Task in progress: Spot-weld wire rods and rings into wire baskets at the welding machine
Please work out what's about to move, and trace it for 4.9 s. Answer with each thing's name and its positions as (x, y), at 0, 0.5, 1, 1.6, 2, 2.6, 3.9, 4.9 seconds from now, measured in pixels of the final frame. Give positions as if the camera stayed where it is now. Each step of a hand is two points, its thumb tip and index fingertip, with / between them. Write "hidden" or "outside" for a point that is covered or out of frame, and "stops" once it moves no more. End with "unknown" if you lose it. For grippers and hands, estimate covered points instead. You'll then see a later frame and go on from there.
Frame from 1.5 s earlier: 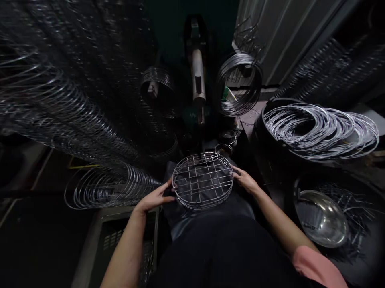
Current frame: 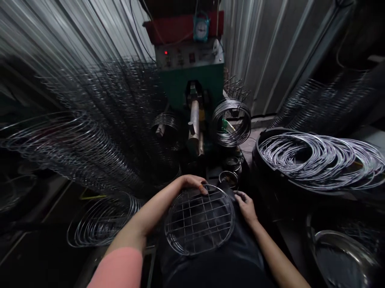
round wire basket: (200, 219) (183, 185) (190, 183) (194, 178) (195, 172) (195, 166) (193, 162) (194, 183)
small metal pliers: (239, 195) (223, 200) (204, 187) (202, 180) (202, 172) (204, 162) (236, 182) (202, 182)
left hand: (206, 195)/(208, 193) (187, 198)/(186, 167) (195, 191)/(192, 167) (196, 185)/(192, 163) (196, 176)/(192, 156) (197, 166)/(192, 149) (194, 164)/(186, 145) (190, 191)/(188, 169)
right hand: (235, 195)/(233, 193) (219, 205)/(215, 200) (200, 189)/(195, 185) (205, 183)/(198, 181) (202, 174)/(198, 173) (202, 163)/(200, 159) (233, 181)/(233, 181) (201, 186)/(198, 188)

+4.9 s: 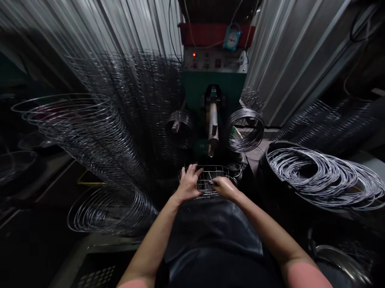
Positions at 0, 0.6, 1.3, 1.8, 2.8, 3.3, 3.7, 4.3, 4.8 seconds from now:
round wire basket: (205, 183) (207, 175) (208, 166) (208, 160) (209, 162) (210, 161) (209, 162) (213, 179) (211, 176)
small metal pliers: (214, 183) (215, 177) (215, 164) (232, 187) (236, 204) (230, 195) (223, 187) (216, 177) (216, 178)
left hand: (200, 191)/(201, 169) (205, 181)/(205, 160) (206, 168)/(204, 150) (206, 160)/(202, 144) (206, 161)/(202, 146) (198, 171)/(192, 148) (198, 168)/(188, 153) (207, 185)/(205, 165) (209, 181)/(207, 162)
right hand: (212, 187)/(209, 188) (216, 181)/(210, 178) (213, 166)/(210, 164) (232, 186)/(232, 185) (233, 200)/(232, 200) unknown

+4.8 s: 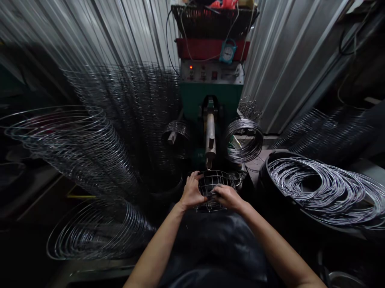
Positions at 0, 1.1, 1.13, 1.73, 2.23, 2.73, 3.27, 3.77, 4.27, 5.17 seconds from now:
round wire basket: (209, 191) (208, 177) (208, 178) (205, 173) (204, 187) (207, 194) (208, 187) (207, 181) (206, 175) (203, 175)
small metal pliers: (214, 194) (220, 180) (223, 181) (248, 207) (225, 207) (212, 197) (212, 186) (212, 178) (235, 209) (241, 223)
left hand: (207, 198)/(204, 175) (206, 180)/(200, 163) (206, 179)/(200, 162) (198, 184)/(188, 160) (197, 196)/(191, 174) (201, 200)/(201, 177) (203, 190)/(201, 169) (203, 183)/(200, 164) (203, 179)/(196, 160) (196, 183)/(183, 164)
right hand: (214, 197)/(209, 195) (215, 180)/(214, 174) (218, 180)/(216, 176) (243, 204)/(243, 200) (222, 210)/(218, 211) (210, 201)/(205, 195) (210, 188)/(206, 187) (210, 180)/(207, 178) (234, 208)/(233, 204) (239, 222)/(237, 221)

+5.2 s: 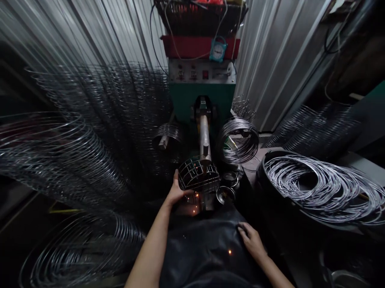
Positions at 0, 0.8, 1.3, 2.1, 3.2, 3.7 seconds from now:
round wire basket: (199, 180) (197, 204) (200, 200) (200, 185) (196, 177) (198, 203)
small metal pliers: (241, 228) (205, 203) (209, 203) (208, 185) (236, 222) (203, 205)
left hand: (192, 190)/(177, 170) (199, 213)/(195, 187) (201, 205)/(201, 182) (203, 187)/(199, 169) (186, 191)/(175, 171) (190, 214)/(192, 187)
right hand: (239, 228)/(237, 226) (205, 204)/(201, 204) (208, 205)/(204, 203) (207, 185)/(204, 183) (233, 228)/(230, 219) (203, 205)/(200, 204)

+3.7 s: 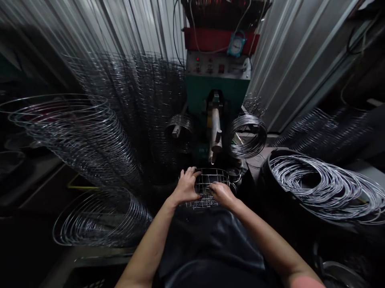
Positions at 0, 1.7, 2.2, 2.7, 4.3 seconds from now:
round wire basket: (206, 188) (208, 169) (208, 165) (206, 168) (210, 180)
small metal pliers: (210, 190) (235, 187) (242, 213) (230, 201) (216, 179)
left hand: (198, 196)/(201, 173) (205, 171)/(203, 153) (199, 177)/(191, 153) (197, 176)/(185, 159) unknown
right hand: (210, 190)/(206, 189) (232, 182)/(229, 182) (240, 209)/(237, 209) (228, 205)/(224, 203) (213, 180)/(211, 179)

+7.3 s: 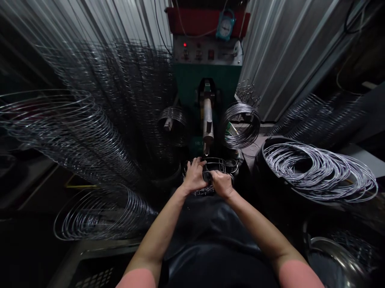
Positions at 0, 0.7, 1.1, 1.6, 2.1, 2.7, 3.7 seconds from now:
round wire basket: (205, 177) (204, 180) (203, 176) (203, 174) (202, 173) (202, 169) (205, 160)
small metal pliers: (209, 175) (209, 177) (209, 177) (207, 176) (206, 174) (208, 166) (224, 179)
left hand: (207, 181)/(206, 162) (206, 185)/(205, 164) (203, 181)/(202, 160) (202, 179)/(200, 159) (201, 176)/(200, 157) (203, 169)/(202, 152) (204, 159)/(201, 144)
right hand: (212, 175)/(210, 175) (212, 179)/(207, 178) (209, 183)/(205, 176) (208, 178)/(204, 177) (207, 175)/(204, 175) (207, 168)/(205, 168) (223, 180)/(220, 177)

